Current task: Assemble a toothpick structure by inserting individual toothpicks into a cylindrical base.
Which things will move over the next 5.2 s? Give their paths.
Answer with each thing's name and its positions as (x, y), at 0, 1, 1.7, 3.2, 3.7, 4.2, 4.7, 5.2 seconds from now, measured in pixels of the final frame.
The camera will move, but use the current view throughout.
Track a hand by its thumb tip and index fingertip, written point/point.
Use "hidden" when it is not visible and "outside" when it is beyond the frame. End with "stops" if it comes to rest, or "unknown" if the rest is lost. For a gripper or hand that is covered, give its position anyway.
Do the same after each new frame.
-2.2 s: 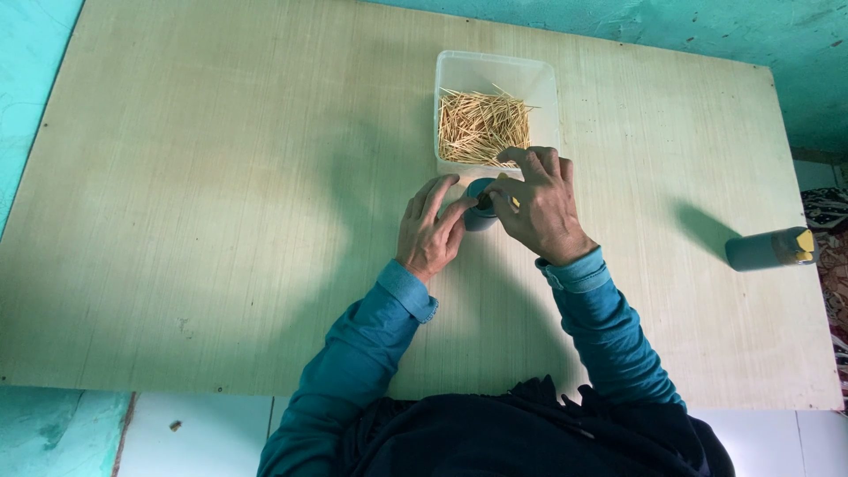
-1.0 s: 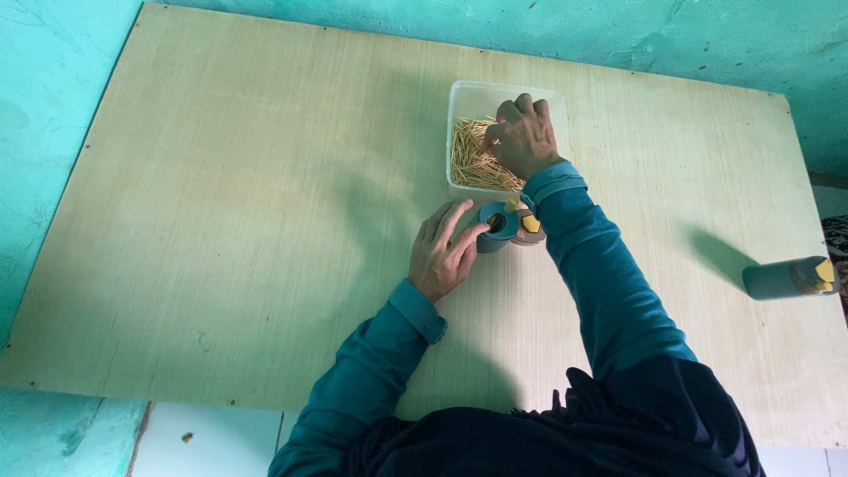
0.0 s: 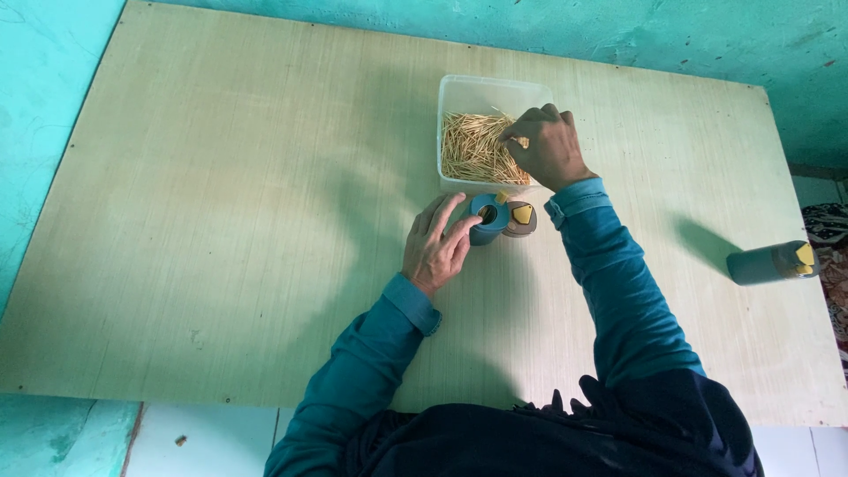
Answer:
wooden toothpick: hidden hidden (518, 144) (501, 247) stops
left hand: (464, 228)/(485, 213) (467, 234)/(487, 220) (471, 234)/(490, 220) (493, 250)/(490, 248) (487, 243)/(483, 241) (495, 250)/(494, 248) (491, 243)/(484, 243) (490, 245)/(489, 243)
right hand: (505, 139)/(506, 136) (477, 138)/(492, 131) (520, 136)/(522, 130) (500, 248)/(499, 239) (500, 243)/(502, 237) (489, 255)/(491, 247) (510, 239)/(511, 235) (502, 246)/(506, 240)

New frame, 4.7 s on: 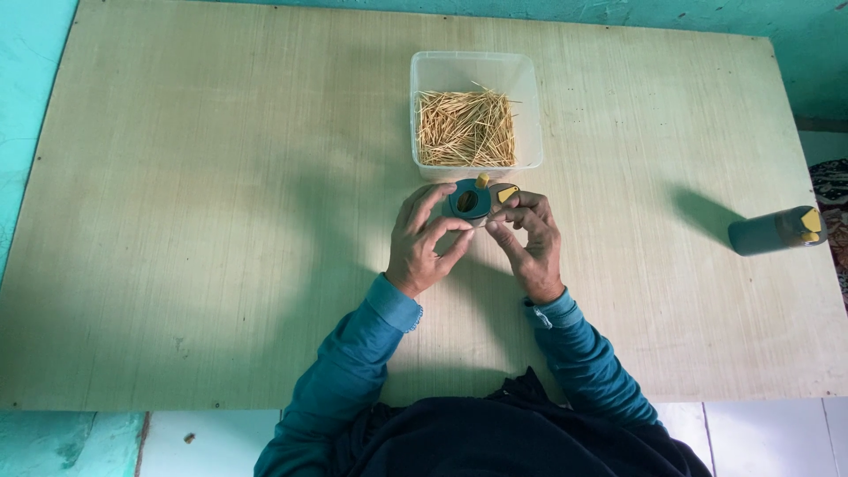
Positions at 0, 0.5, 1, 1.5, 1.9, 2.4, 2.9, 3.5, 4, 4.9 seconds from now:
left hand: (472, 229)/(464, 230) (470, 231)/(468, 229) (470, 236)/(469, 235) (470, 232)/(467, 230) (455, 222)/(449, 215) (475, 233)/(470, 230) (470, 228)/(464, 225) (467, 225)/(463, 220) (470, 230)/(467, 226) (474, 235)/(470, 223)

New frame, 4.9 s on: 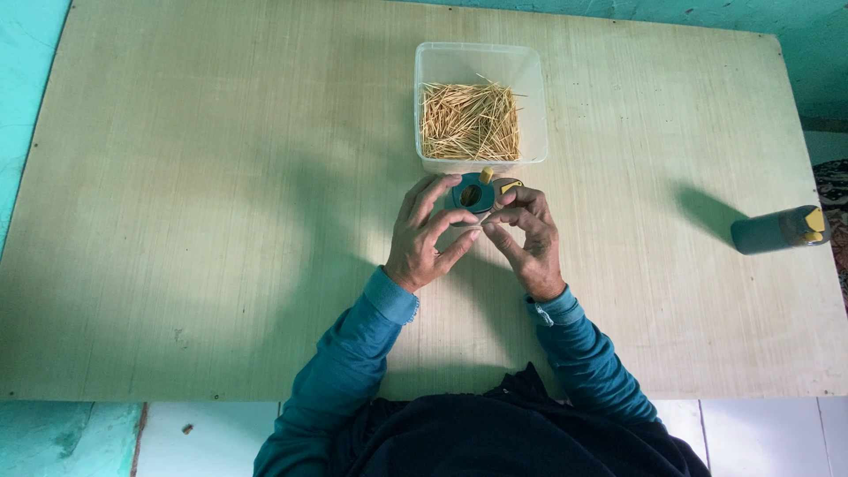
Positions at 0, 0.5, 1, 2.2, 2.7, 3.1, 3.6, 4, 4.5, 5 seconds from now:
wooden toothpick: (481, 225) (499, 205) (474, 187) hidden hidden hidden hidden hidden hidden hidden
wooden toothpick: hidden hidden hidden hidden hidden hidden (490, 85) (501, 200) (497, 222) (492, 226)
left hand: (477, 231)/(474, 218) (461, 214)/(462, 207) (444, 209)/(459, 198) (449, 211)/(461, 200) (451, 215)/(465, 200) (445, 214)/(462, 200) (447, 213)/(464, 205) (482, 228)/(478, 200) (487, 226)/(485, 219) (484, 228)/(481, 223)
right hand: (487, 226)/(488, 222) (521, 203)/(516, 201) (480, 179)/(488, 176) (474, 198)/(471, 191) (491, 129)/(490, 125) (467, 124)/(461, 116) (482, 94)/(483, 87) (518, 186)/(522, 184) (503, 220)/(506, 216) (497, 226)/(497, 222)

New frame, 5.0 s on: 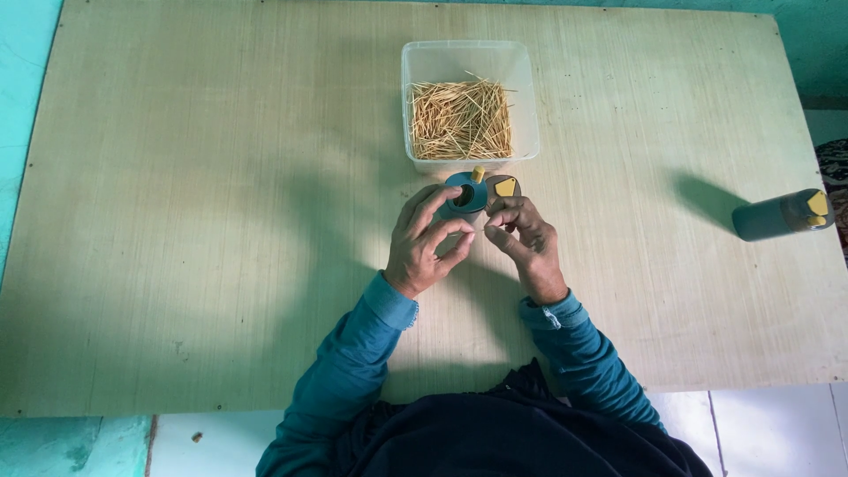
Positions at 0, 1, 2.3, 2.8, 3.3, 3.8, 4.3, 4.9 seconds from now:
wooden toothpick: (481, 229) (482, 229) (472, 229) (480, 235) (480, 233) (473, 187) (459, 191) hidden
left hand: (473, 231)/(470, 226) (470, 232)/(468, 229) (463, 229)/(460, 225) (474, 236)/(471, 233) (477, 238)/(472, 233) (438, 206)/(441, 198) (440, 209)/(447, 200) (440, 209)/(447, 201)
right hand: (486, 229)/(487, 225) (489, 228)/(488, 227) (478, 232)/(480, 227) (467, 242)/(471, 238) (485, 230)/(487, 226) (483, 181)/(489, 176) (462, 187)/(468, 181) (460, 188)/(467, 184)

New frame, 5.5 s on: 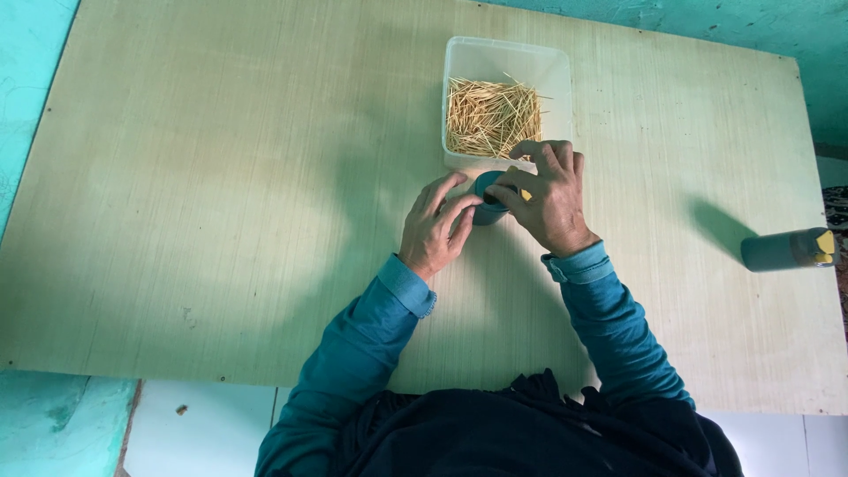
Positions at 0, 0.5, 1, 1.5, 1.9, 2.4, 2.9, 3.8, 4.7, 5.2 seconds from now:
wooden toothpick: hidden hidden hidden (506, 105) (532, 184) (528, 228) (524, 232) (517, 236) (515, 238) (537, 233)
left hand: (470, 209)/(481, 200) (475, 209)/(481, 199) (479, 207)/(486, 198) (475, 207)/(491, 199) (505, 219)/(504, 197) (517, 230)/(518, 224) (510, 232)/(510, 225) (513, 239)/(511, 232) (516, 240)/(510, 237) (515, 238)/(510, 239)
right hand: (489, 187)/(504, 185) (500, 120)/(505, 114) (495, 122)/(491, 120) (504, 96)/(511, 86) (564, 168)/(560, 168) (541, 226)/(537, 223) (533, 231)/(532, 230) (523, 237)/(520, 237) (520, 241)/(517, 233) (533, 234)/(536, 216)

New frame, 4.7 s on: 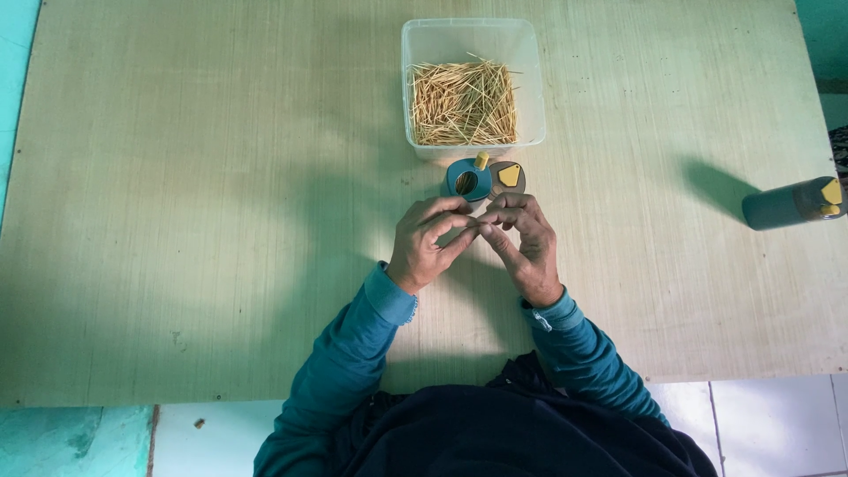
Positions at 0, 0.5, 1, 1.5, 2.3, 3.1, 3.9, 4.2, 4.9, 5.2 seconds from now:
wooden toothpick: (478, 223) (499, 216) (499, 214) (486, 222) (475, 221) (485, 226) (464, 172) hidden hidden hidden
left hand: (479, 225)/(473, 223) (477, 223)/(472, 224) (473, 223)/(471, 227) (479, 226)/(477, 223) (463, 220)/(462, 217) (478, 227)/(477, 223) (436, 193)/(447, 181) (440, 195)/(450, 185) stops
right hand: (485, 226)/(481, 217) (495, 217)/(497, 198) (507, 211)/(515, 189) (492, 220)/(492, 220) (485, 224)/(486, 222) (491, 222)/(492, 216) (470, 165)/(475, 161) (464, 177)/(470, 170) (461, 179)/(467, 173) (479, 122)/(487, 122)

